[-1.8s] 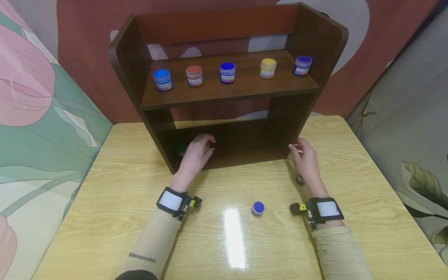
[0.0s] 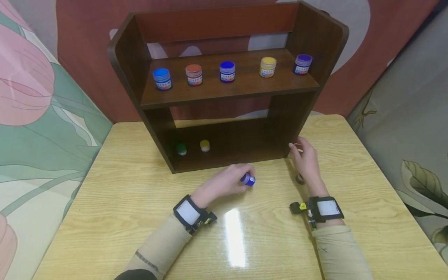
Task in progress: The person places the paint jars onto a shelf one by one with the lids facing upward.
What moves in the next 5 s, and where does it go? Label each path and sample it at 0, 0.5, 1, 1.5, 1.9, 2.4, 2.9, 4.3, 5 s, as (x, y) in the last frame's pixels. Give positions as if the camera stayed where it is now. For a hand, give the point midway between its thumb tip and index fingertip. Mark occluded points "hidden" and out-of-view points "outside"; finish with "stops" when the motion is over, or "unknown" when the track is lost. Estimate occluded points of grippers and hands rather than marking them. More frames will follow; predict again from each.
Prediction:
small blue paint jar: (248, 180) (240, 175) (238, 177) (238, 177) (238, 178) (238, 180) (238, 179) (239, 177) (240, 169)
left hand: (253, 183) (246, 175) (245, 179) (244, 178) (240, 179) (243, 182) (246, 182) (244, 179) (245, 171)

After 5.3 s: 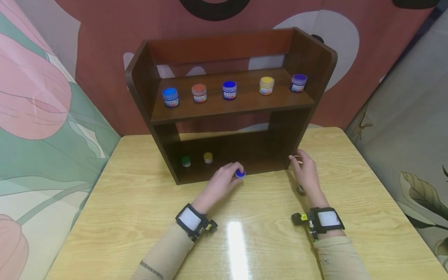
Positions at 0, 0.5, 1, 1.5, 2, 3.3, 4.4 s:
small blue paint jar: (239, 174) (237, 170) (235, 163) (233, 160) (231, 156) stops
left hand: (244, 176) (241, 170) (239, 164) (237, 160) (235, 156) (234, 153) (235, 152)

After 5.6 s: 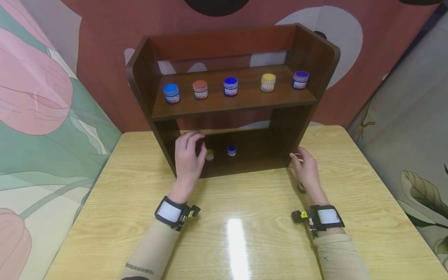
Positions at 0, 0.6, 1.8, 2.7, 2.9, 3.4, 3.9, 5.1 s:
left hand: (204, 138) (164, 132) (175, 156) stops
right hand: (294, 150) (294, 150) (293, 155) (295, 180) (297, 183) (303, 185) (303, 185) (295, 182)

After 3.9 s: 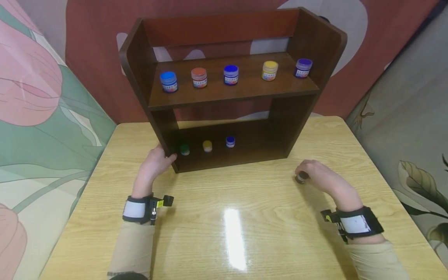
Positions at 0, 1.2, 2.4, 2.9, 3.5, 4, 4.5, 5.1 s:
small black-lidded paint jar: (302, 177) (295, 175) (285, 164) (279, 159) (273, 152) (267, 148) (263, 145) (257, 140)
right hand: (303, 176) (294, 174) (285, 165) (280, 158) (275, 150) (269, 145) (265, 142) (258, 138)

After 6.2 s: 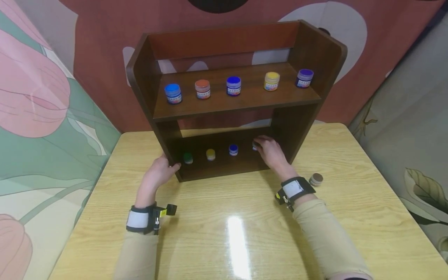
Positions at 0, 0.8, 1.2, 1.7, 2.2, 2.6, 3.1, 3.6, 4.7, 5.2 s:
right hand: (257, 144) (256, 145) (256, 146) (256, 146) (256, 144) (260, 147) (268, 152) (289, 162) (314, 180) (313, 178)

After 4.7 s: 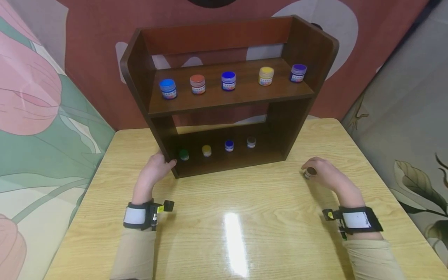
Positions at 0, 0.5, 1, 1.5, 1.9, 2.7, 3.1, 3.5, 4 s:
small brown-lidded paint jar: (309, 173) (309, 173) (303, 169) (298, 167) (291, 164) (281, 158) (278, 155) (275, 152) (271, 150)
right hand: (308, 174) (307, 172) (302, 168) (298, 167) (292, 164) (281, 158) (279, 154) (276, 151) (272, 147)

